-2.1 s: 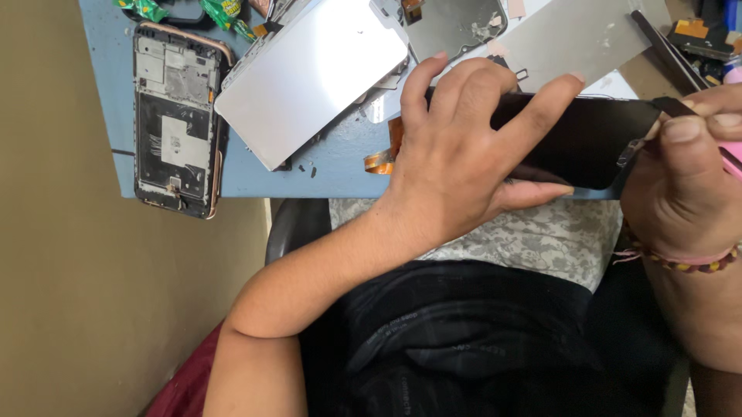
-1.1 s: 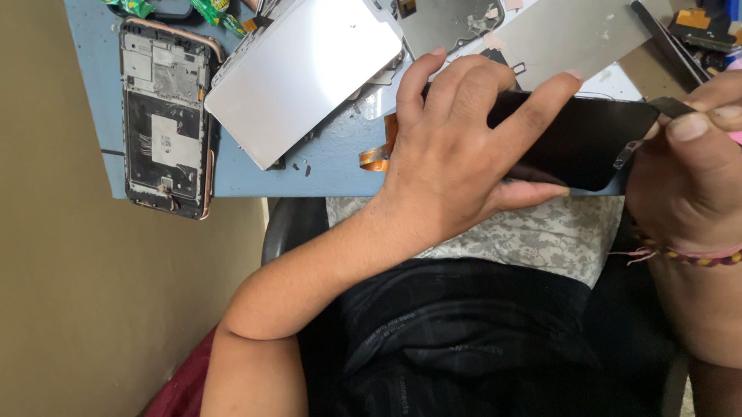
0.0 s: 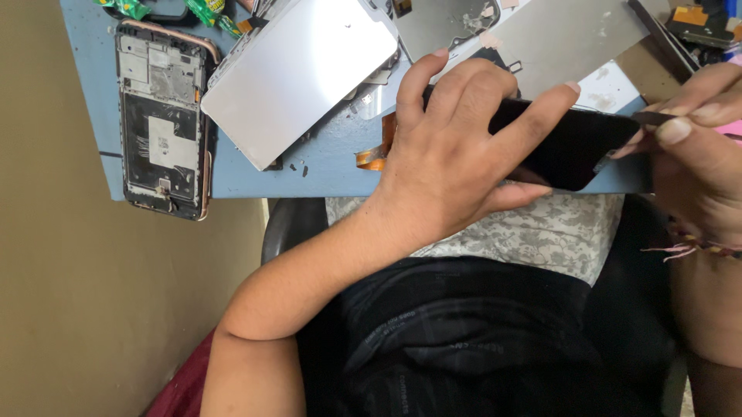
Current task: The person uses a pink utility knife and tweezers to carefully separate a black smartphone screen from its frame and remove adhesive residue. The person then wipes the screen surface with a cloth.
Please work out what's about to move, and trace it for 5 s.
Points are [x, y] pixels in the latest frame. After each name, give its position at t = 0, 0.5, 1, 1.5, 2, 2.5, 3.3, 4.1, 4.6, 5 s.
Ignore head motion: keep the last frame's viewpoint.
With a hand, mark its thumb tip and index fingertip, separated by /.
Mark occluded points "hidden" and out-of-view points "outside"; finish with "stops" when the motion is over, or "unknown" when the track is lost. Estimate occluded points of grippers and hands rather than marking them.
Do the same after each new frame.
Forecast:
black smartphone screen: [539, 148] [542, 152] [542, 152] [539, 152] [509, 159] [513, 157] [491, 152] [492, 155] [486, 154] [484, 155]
pink utility knife: [730, 131] [734, 131] [732, 135] [732, 157] [713, 188] [736, 234] [728, 230] [723, 236] [721, 230] [719, 216]
left hand: [545, 194]/[575, 94] [543, 196]/[576, 99] [546, 200]/[579, 96] [564, 204]/[581, 95] [559, 170]/[592, 146] [561, 188]/[577, 187] [560, 190]/[540, 179] [570, 204]/[534, 186] [578, 214]/[529, 193] [580, 208]/[536, 187]
right hand: [669, 132]/[690, 126] [671, 133]/[698, 133] [673, 135]/[696, 124] [668, 141]/[687, 138] [642, 162]/[650, 153] [615, 189]/[664, 196] [584, 188]/[653, 178] [574, 195]/[647, 185] [576, 191]/[641, 182] [584, 196]/[641, 188]

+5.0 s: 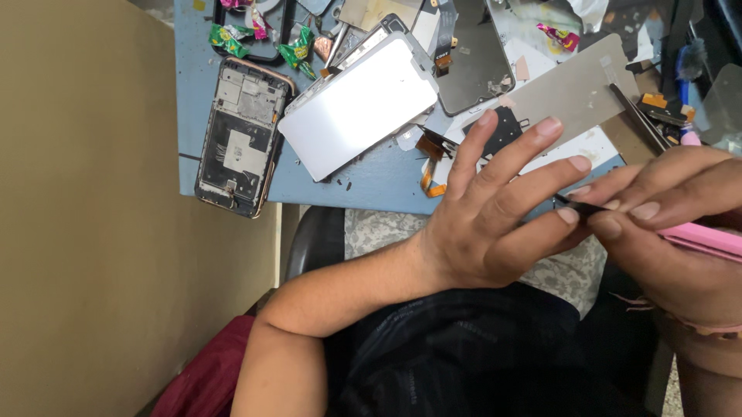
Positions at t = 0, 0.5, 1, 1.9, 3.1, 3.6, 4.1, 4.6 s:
black smartphone screen: [524, 180] [523, 174] [526, 173] [534, 175] [533, 170] [537, 177] [544, 176] [525, 175]
pink utility knife: [705, 239] [700, 269] [711, 251] [694, 248] [694, 235] [713, 277] [720, 256] [715, 235]
left hand: [597, 229]/[569, 205] [595, 230]/[567, 205] [601, 224]/[569, 202] [592, 231]/[538, 201] [591, 232]/[590, 194] [614, 242]/[547, 189] [606, 226]/[527, 174] [609, 211]/[537, 178]
right hand: [600, 220]/[647, 215] [603, 216]/[638, 222] [604, 212]/[650, 214] [581, 218]/[627, 212] [569, 218]/[593, 227] [609, 250]/[639, 253] [622, 220]/[651, 219] [606, 221]/[636, 209]

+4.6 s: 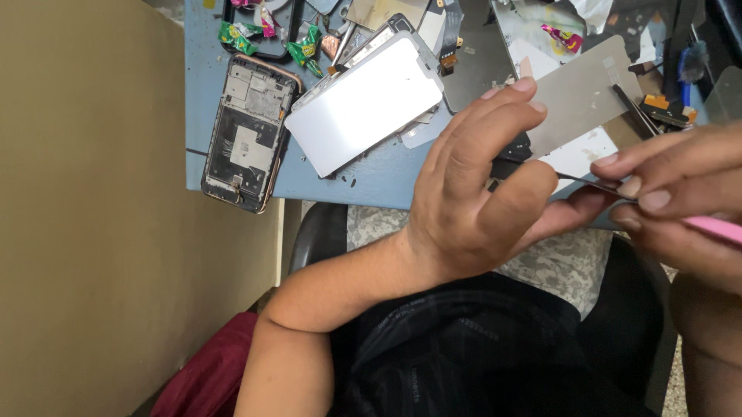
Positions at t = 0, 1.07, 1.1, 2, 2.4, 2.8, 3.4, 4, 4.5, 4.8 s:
black smartphone screen: [527, 167] [527, 156] [527, 156] [528, 160] [527, 157] [512, 172] [498, 177] [498, 172] [502, 183] [500, 188]
pink utility knife: [716, 228] [717, 220] [718, 220] [706, 216] [681, 197] [650, 207] [639, 222] [650, 206] [605, 63] [609, 50]
left hand: [611, 203]/[540, 169] [608, 183]/[536, 160] [607, 183]/[535, 160] [596, 195]/[526, 165] [565, 194]/[525, 165] [576, 211]/[500, 164] [563, 199]/[473, 163] [560, 195]/[473, 155] [560, 207]/[474, 167] [562, 209]/[470, 164]
right hand: [608, 215]/[638, 202] [617, 220]/[652, 207] [618, 220]/[654, 207] [608, 221]/[637, 206] [579, 204]/[595, 180] [564, 203]/[561, 181] [534, 195]/[534, 176] [559, 203]/[553, 182] [582, 118]/[600, 122] [590, 89]/[614, 74]

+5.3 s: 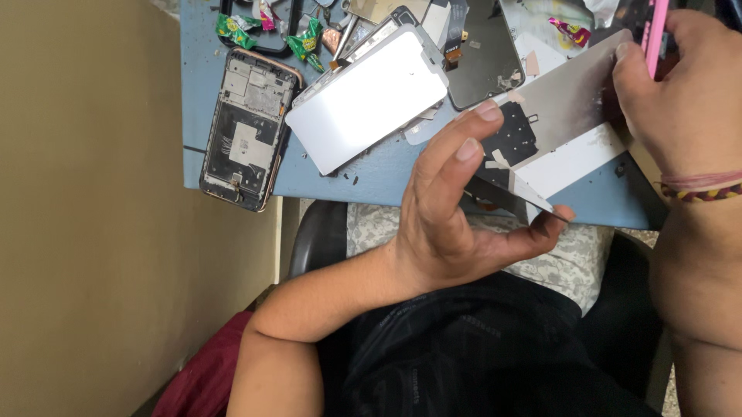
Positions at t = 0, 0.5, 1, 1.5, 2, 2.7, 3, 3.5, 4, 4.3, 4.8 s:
black smartphone screen: [503, 195] [506, 196] [499, 194] [502, 186] [544, 204] [566, 194] [569, 184] [617, 164] [615, 152] [611, 153] [595, 157]
pink utility knife: [656, 32] [633, 32] [627, 55] stops
left hand: [569, 215]/[476, 153] [569, 215]/[473, 150] [562, 214]/[447, 140] [560, 202]/[457, 121] [580, 242]/[541, 143] [581, 245]/[560, 169] [573, 224]/[548, 141] [541, 196]/[535, 94] [538, 191]/[550, 84] [538, 193]/[544, 83] [523, 197]/[538, 86]
right hand: [634, 61]/[645, 48] [605, 67]/[642, 46] [610, 199]/[640, 160] [604, 258]/[635, 219] [592, 284]/[624, 246] [604, 239]/[601, 211] [606, 231]/[614, 210] [674, 190]/[692, 157] [657, 180]/[684, 134] [645, 180]/[684, 132] [649, 185]/[656, 149]

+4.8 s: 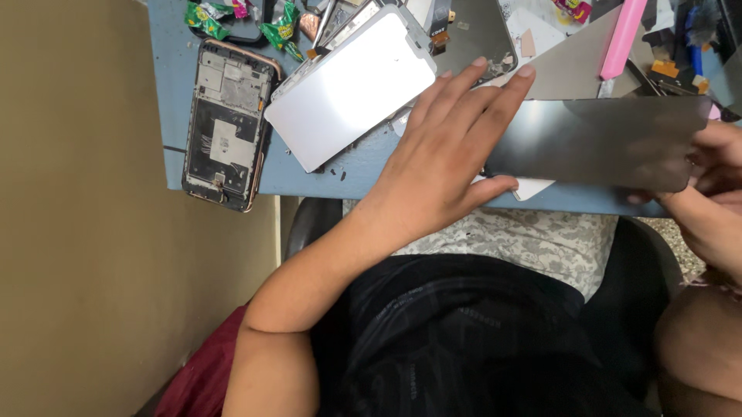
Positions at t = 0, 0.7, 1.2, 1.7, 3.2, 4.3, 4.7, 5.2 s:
black smartphone screen: [591, 142] [552, 130] [558, 126] [562, 126] [556, 130] stops
left hand: [515, 188]/[526, 70] [488, 190]/[484, 83] [490, 188]/[480, 78] [487, 191]/[476, 79] [487, 189]/[475, 86] stops
right hand: [649, 170]/[657, 130] [630, 147]/[627, 107] [639, 120]/[624, 129] [643, 125]/[626, 121] [628, 124]/[573, 95] [622, 118]/[555, 111] [642, 121]/[571, 105] [644, 132]/[544, 102]

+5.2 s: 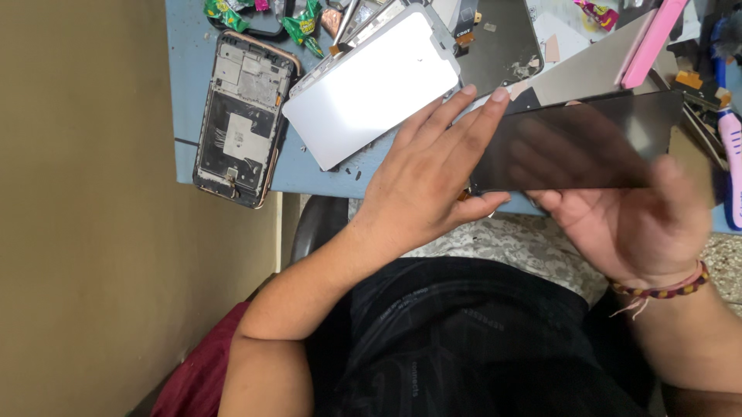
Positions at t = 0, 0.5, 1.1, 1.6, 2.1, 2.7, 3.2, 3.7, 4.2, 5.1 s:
black smartphone screen: [570, 144] [568, 143] [572, 147] [571, 148] [574, 148] [573, 148] [573, 152] [574, 153] [576, 153] [586, 154]
right hand: [667, 150]/[562, 113] [611, 147]/[557, 113] [567, 167]/[552, 117] [568, 168]/[553, 118] [570, 168]/[555, 118] [569, 170]/[554, 117] [552, 187]/[551, 124] [542, 191]/[551, 127] [558, 186]/[557, 126] [548, 212]/[575, 120]

